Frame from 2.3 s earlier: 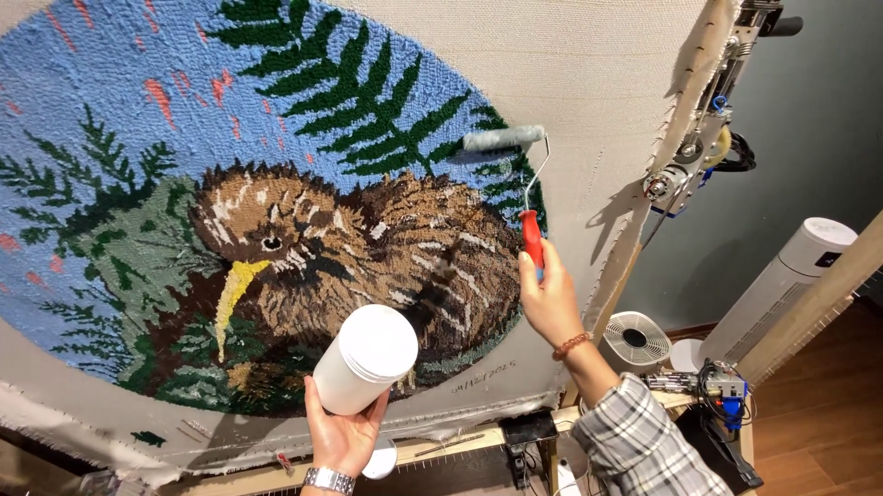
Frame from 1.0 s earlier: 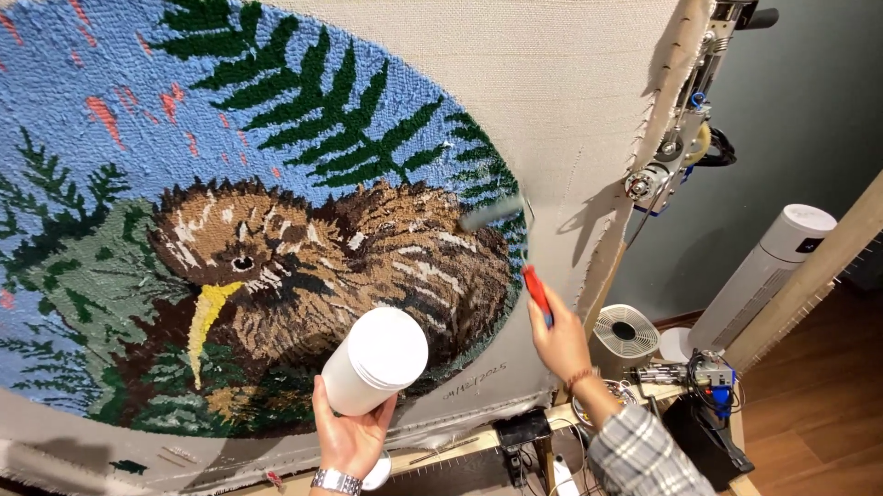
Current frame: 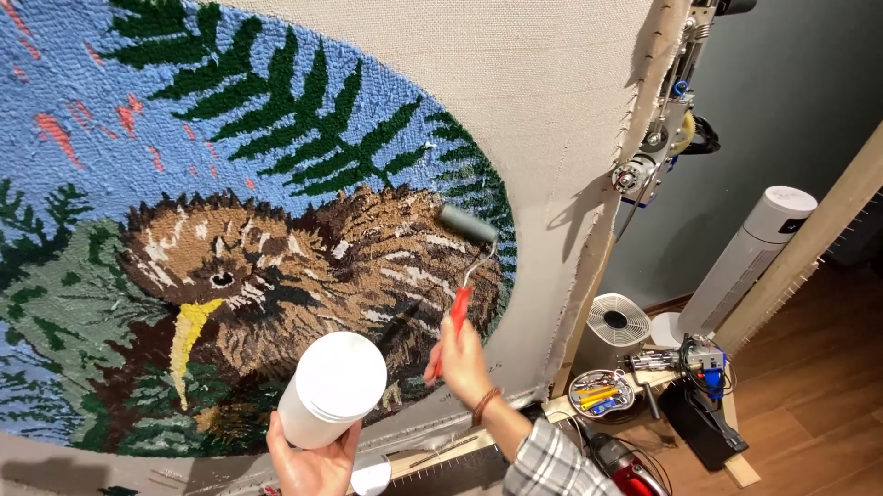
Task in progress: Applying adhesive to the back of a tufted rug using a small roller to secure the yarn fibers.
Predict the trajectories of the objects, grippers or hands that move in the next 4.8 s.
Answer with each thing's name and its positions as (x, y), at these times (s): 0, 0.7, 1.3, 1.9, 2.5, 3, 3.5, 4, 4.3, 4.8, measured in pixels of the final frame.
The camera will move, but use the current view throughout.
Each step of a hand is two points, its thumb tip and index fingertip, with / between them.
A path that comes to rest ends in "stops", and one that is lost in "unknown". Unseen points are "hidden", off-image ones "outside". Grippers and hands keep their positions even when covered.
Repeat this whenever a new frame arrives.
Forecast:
small paint roller with red handle: (466, 285) (482, 252) (448, 294) (504, 280) (489, 293) (485, 301) (500, 302) (500, 304) (501, 305) (508, 320)
white plastic adhesive jar: (331, 390) (302, 395) (303, 389) (303, 382) (324, 381) (327, 376) (332, 376) (334, 378) (337, 377) (348, 375)
left hand: (273, 412)/(307, 396) (240, 413)/(276, 407) (241, 403)/(267, 402) (240, 392)/(276, 390) (264, 390)/(302, 392) (268, 386)/(309, 390) (272, 386)/(312, 389) (274, 387)/(316, 389) (277, 387)/(316, 386) (290, 386)/(327, 383)
right hand: (449, 317)/(434, 337) (457, 273)/(435, 291) (427, 319)/(406, 339) (485, 289)/(470, 299) (470, 313)/(461, 326) (467, 326)/(456, 339) (481, 322)/(468, 336) (482, 325)/(470, 337) (485, 327)/(472, 339) (505, 348)/(479, 367)

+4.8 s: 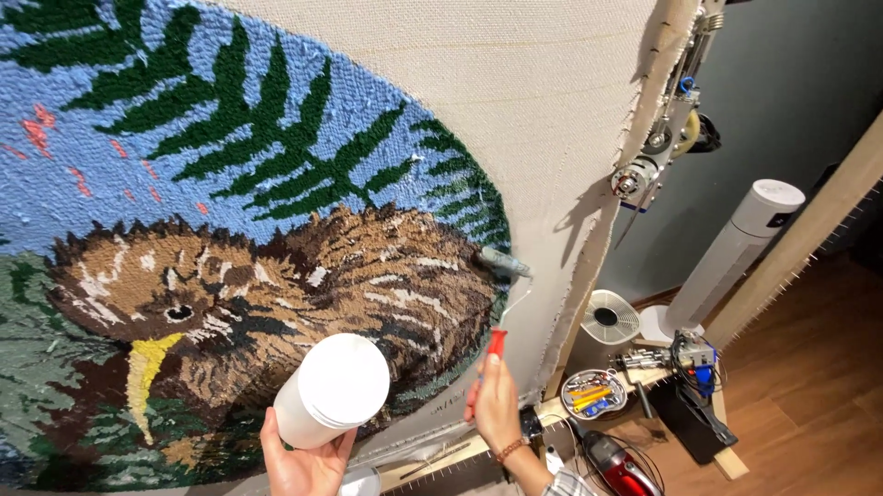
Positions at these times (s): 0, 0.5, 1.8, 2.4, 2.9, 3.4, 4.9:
small paint roller with red handle: (498, 328) (532, 276) (506, 229) (468, 211) (448, 253) (437, 271) (423, 292)
white plastic adhesive jar: (331, 391) (345, 397) (362, 409) (376, 426) (367, 434) (364, 427) (317, 408)
left hand: (269, 409)/(309, 400) (283, 418)/(323, 412) (299, 435)/(334, 425) (315, 462)/(350, 445) (307, 475)/(343, 448) (305, 466)/(342, 440) (248, 435)/(301, 413)
right hand: (496, 358)/(470, 377) (532, 315)/(539, 323) (517, 262)/(520, 279) (474, 248)/(474, 264) (450, 289)/(451, 309) (437, 303)/(434, 319) (418, 320)/(417, 340)

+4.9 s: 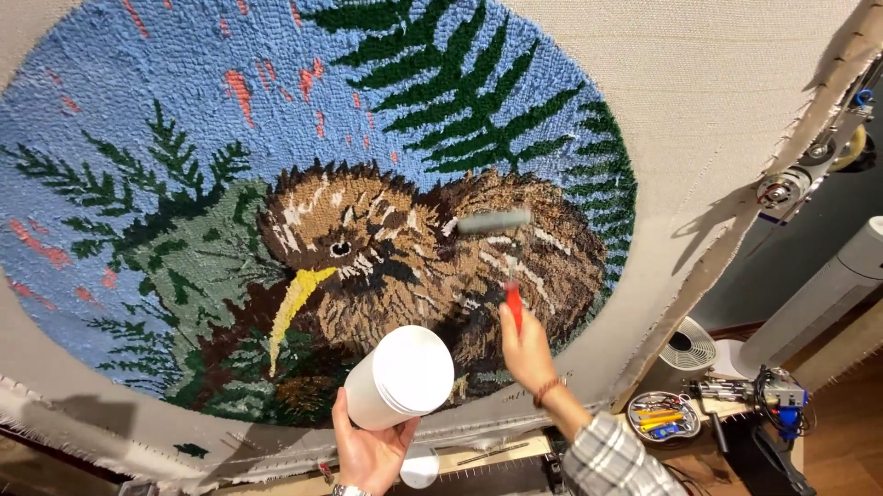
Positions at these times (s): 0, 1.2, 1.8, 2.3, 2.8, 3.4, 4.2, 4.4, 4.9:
small paint roller with red handle: (510, 282) (504, 255) (493, 290) (502, 298) (528, 274) (521, 244) (529, 235) (494, 239) (503, 244)
white plastic adhesive jar: (399, 378) (396, 386) (388, 390) (385, 392) (387, 391) (389, 391) stops
left hand: (341, 390)/(381, 381) (338, 397)/(378, 386) (329, 405)/(369, 393) (327, 406)/(369, 395) (328, 406)/(368, 394) (330, 405)/(369, 393) stops
right hand: (503, 309)/(499, 328) (503, 290)/(502, 300) (486, 320)/(478, 335) (494, 329)/(489, 345) (536, 306)/(545, 317) (546, 259)/(551, 257) (554, 248)/(566, 244) (517, 253)/(526, 253) (526, 258)/(532, 255)

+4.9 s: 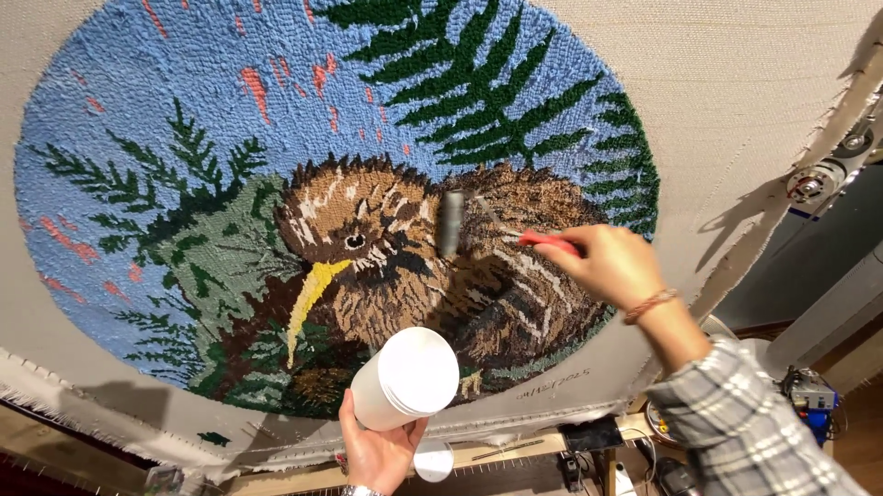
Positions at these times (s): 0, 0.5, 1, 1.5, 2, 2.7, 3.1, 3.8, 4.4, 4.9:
small paint roller with red handle: (515, 236) (546, 263) (503, 281) (488, 273) (485, 282) (476, 280) (477, 300) (471, 286) (475, 295) (471, 289)
left hand: (349, 390)/(388, 381) (352, 389)/(391, 382) (357, 390)/(394, 382) (349, 390)/(387, 383) (348, 391)/(385, 383) (348, 394)/(385, 387) (343, 397)/(383, 389) (345, 400)/(385, 391) (342, 402)/(383, 393) (339, 406)/(379, 397)
right hand: (538, 249)/(544, 247) (566, 280)/(569, 285) (508, 306)/(502, 328) (490, 297)/(484, 324) (485, 307)/(473, 327) (478, 305)/(471, 329) (482, 326)/(477, 349) (474, 310)/(471, 336) (479, 319)/(481, 346) (475, 312)/(470, 334)

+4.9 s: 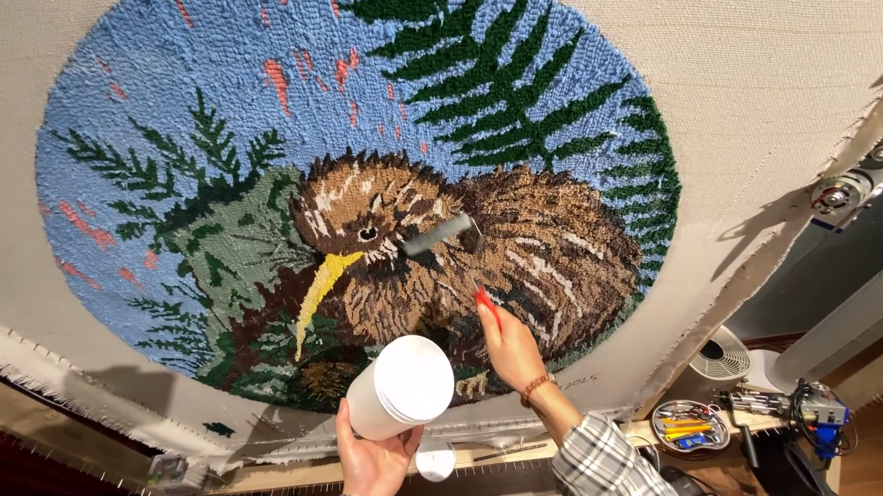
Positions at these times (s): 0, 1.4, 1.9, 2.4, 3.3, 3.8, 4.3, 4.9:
small paint roller with red handle: (479, 288) (466, 305) (475, 321) (472, 303) (495, 306) (479, 308) (520, 330) (510, 324)
white plastic adhesive jar: (400, 387) (363, 399) (372, 401) (370, 407) (376, 412) (376, 412) (363, 412) (367, 406)
left hand: (343, 400)/(383, 392) (304, 415)/(344, 410) (314, 414)/(354, 408) (312, 422)/(351, 412) (319, 428)/(360, 414) (320, 427)/(362, 416) (306, 428)/(347, 417) (309, 419)/(347, 412)
right hand: (482, 311)/(477, 333) (466, 331)/(453, 356) (477, 345)/(471, 373) (472, 327)/(461, 354) (504, 327)/(506, 347) (489, 326)/(500, 345) (534, 351)/(543, 363) (523, 342)/(530, 346)

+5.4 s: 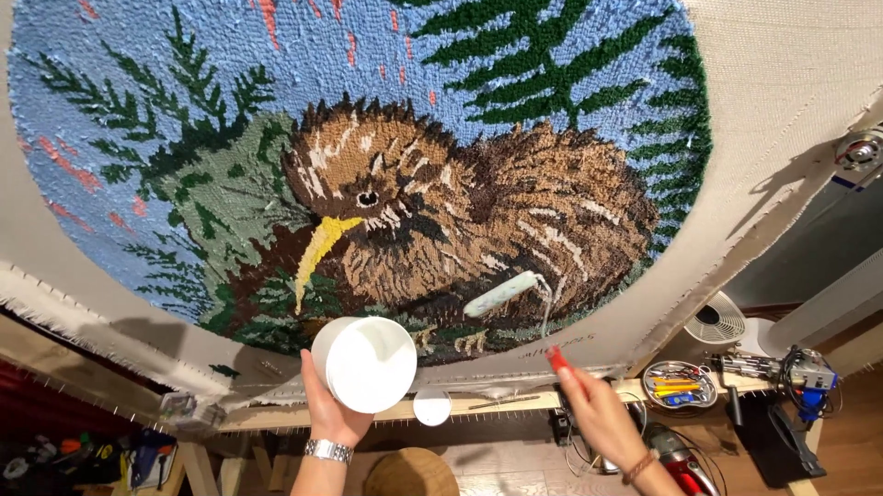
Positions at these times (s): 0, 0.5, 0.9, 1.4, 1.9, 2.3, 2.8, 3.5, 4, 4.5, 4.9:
small paint roller with red handle: (548, 342) (475, 393) (469, 400) (465, 397) (424, 394) (398, 385) (396, 384) (381, 385) (382, 377) (389, 379) (392, 380)
white plastic adhesive jar: (364, 362) (377, 342) (382, 338) (378, 326) (374, 318) (367, 315) (370, 315) (367, 316) (362, 307) stops
left hand: (301, 352)/(352, 333) (311, 339)/(350, 321) (314, 328)/(353, 306) (321, 317)/(354, 297) (319, 310)/(356, 296) (308, 312)/(359, 295) (311, 316)/(360, 303) (310, 322)/(357, 298) (308, 312)/(355, 294) (308, 307)/(353, 291) (308, 308)/(347, 289)
right hand: (561, 376)/(555, 402) (505, 438)/(503, 429) (494, 438)/(484, 437) (490, 440)/(476, 435) (437, 450)/(425, 435) (404, 434)/(401, 435) (395, 429)/(403, 436) (373, 422)/(369, 440) (377, 415)/(380, 434) (372, 430)/(373, 444) (373, 435)/(380, 447)

